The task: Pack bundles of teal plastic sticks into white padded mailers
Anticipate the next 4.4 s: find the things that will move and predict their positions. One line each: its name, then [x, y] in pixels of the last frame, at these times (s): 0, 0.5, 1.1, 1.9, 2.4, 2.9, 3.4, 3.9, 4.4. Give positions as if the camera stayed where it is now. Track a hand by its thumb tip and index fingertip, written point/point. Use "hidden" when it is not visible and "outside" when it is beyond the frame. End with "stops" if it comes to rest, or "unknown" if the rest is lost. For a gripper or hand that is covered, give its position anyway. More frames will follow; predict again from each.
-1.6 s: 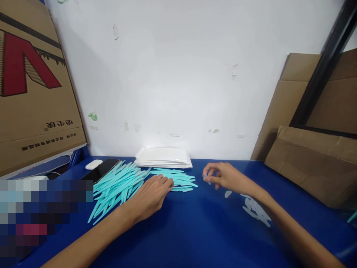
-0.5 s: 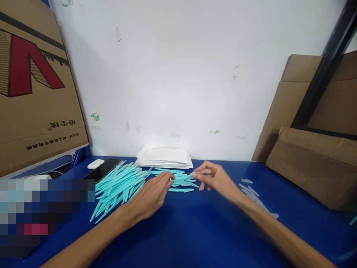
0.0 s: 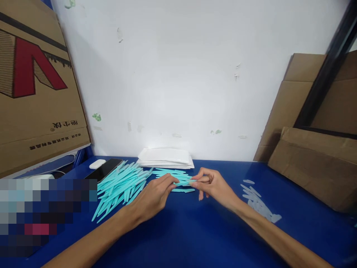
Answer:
teal plastic stick: [176, 184] [136, 166] hidden hidden hidden hidden hidden hidden hidden
clear plastic cap: [192, 182] [146, 160] hidden hidden hidden hidden hidden hidden hidden
teal plastic stick: [177, 191] [177, 191] [177, 191] [176, 191] [174, 182] [175, 181] [176, 180] [177, 181] [176, 183]
clear plastic cap: hidden hidden hidden hidden [204, 176] [198, 173] [196, 174] [194, 179] [191, 183]
left hand: [175, 185]/[180, 185] [132, 168]/[136, 169] [157, 177]/[157, 179] [170, 191]/[170, 193] [167, 186]/[168, 190] [166, 184]/[168, 189] [169, 182]/[169, 187] [172, 184]/[176, 185] [170, 184]/[176, 185]
right hand: [191, 183]/[197, 184] [200, 168]/[198, 166] [203, 170]/[200, 169] unknown

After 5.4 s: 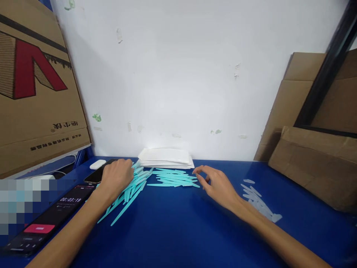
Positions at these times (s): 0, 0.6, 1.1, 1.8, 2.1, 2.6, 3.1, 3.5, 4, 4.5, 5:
teal plastic stick: [166, 185] [166, 185] [168, 186] [172, 181] [173, 179] [175, 179] [175, 184] [144, 163] hidden hidden hidden
clear plastic cap: hidden hidden [245, 194] [196, 174] [193, 175] [192, 178] [190, 184] [154, 159] hidden hidden hidden
left hand: [131, 168]/[129, 173] [164, 184]/[166, 182] [166, 187]/[166, 189] [169, 182]/[172, 184] [169, 180]/[173, 181] [171, 181]/[176, 181] [174, 185]/[180, 184] [140, 166]/[143, 168] [132, 168]/[131, 172] [165, 185]/[170, 182] [168, 186]/[167, 189]
right hand: [198, 176]/[193, 175] [221, 180]/[221, 179] [256, 198]/[252, 199] [195, 175]/[195, 174] [194, 174]/[196, 174] [192, 178]/[196, 179] [188, 186]/[192, 188] [197, 171]/[196, 170] [195, 174]/[194, 175] [203, 176]/[198, 173] [244, 177]/[245, 176]

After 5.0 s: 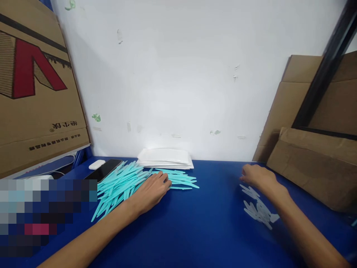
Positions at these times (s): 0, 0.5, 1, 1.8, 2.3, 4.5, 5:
teal plastic stick: [173, 188] [173, 185] [172, 179] [174, 179] [175, 182] hidden hidden
clear plastic cap: [244, 187] [237, 184] [198, 179] [194, 180] [191, 183] hidden hidden
left hand: [168, 187]/[167, 189] [167, 184]/[167, 188] [165, 182]/[170, 183] [169, 182]/[173, 183] [170, 184]/[175, 184] [168, 188]/[172, 186] [169, 186]/[167, 189]
right hand: [243, 177]/[244, 177] [240, 180]/[236, 182] [201, 177]/[193, 174] [196, 182]/[192, 183] [192, 186]/[186, 185] unknown

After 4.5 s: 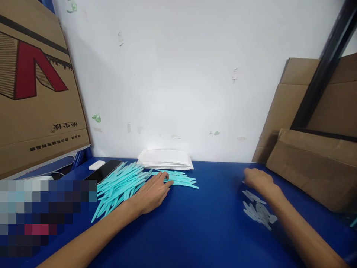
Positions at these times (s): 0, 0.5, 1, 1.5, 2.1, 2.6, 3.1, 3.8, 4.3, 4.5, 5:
teal plastic stick: hidden hidden [171, 178] [171, 177] [173, 177] [174, 178] [175, 181] [137, 150] [109, 164] [114, 169] [114, 170]
clear plastic cap: hidden hidden [200, 175] [198, 175] [195, 176] [193, 179] [191, 181] [148, 144] [128, 159] [121, 164] [122, 164]
left hand: [168, 188]/[172, 186] [169, 187]/[167, 189] [164, 178]/[164, 184] [167, 179]/[169, 179] [168, 174]/[168, 182] [171, 178]/[170, 185] [173, 179]/[168, 192] [128, 158]/[133, 156] [107, 175]/[108, 174] [116, 174]/[110, 176] [118, 173]/[118, 173]

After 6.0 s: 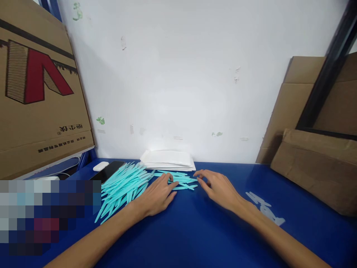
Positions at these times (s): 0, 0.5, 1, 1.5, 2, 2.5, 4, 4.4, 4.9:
teal plastic stick: hidden hidden hidden [172, 183] [174, 181] [175, 180] [155, 162] [120, 167] hidden
clear plastic cap: [250, 195] [250, 195] [248, 198] [223, 178] [196, 181] [195, 180] [166, 158] [128, 162] hidden
left hand: [176, 192]/[180, 185] [172, 189]/[172, 190] [170, 189]/[170, 190] [170, 188]/[170, 190] [168, 181]/[170, 183] [169, 180]/[173, 182] [145, 167]/[152, 167] [115, 170]/[118, 170] [123, 160]/[124, 162]
right hand: [200, 178]/[194, 177] [233, 183]/[234, 180] [249, 191]/[250, 189] [218, 175]/[219, 177] [197, 181]/[195, 182] [196, 181]/[193, 181] [200, 176]/[195, 168] [200, 178]/[193, 175] [204, 176]/[199, 175]

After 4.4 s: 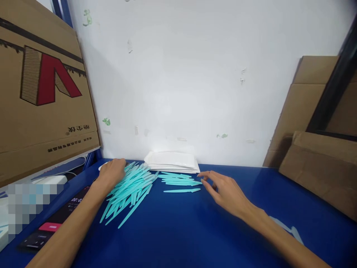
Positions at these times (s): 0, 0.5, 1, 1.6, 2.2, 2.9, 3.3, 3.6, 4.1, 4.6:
teal plastic stick: [182, 191] [182, 191] [184, 190] [180, 187] [181, 185] [182, 185] [182, 186] [185, 189] [171, 172] [123, 167]
clear plastic cap: [237, 195] [237, 195] [237, 195] [220, 192] [210, 185] [206, 183] [203, 185] [200, 190] [190, 172] [132, 162]
left hand: [120, 170]/[123, 170] [128, 161]/[128, 163] [181, 193]/[182, 193] [175, 188]/[176, 192] [178, 187]/[180, 188] [178, 188]/[181, 188] [179, 188]/[182, 188] [182, 190]/[184, 193] [168, 176]/[170, 178] [117, 171]/[120, 171]
right hand: [205, 180]/[198, 178] [209, 178]/[204, 177] [255, 203]/[257, 203] [220, 189]/[220, 193] [210, 182]/[203, 183] [207, 184]/[205, 185] [204, 186]/[200, 188] [200, 191]/[194, 191] [203, 183]/[196, 173] [206, 182]/[199, 178]

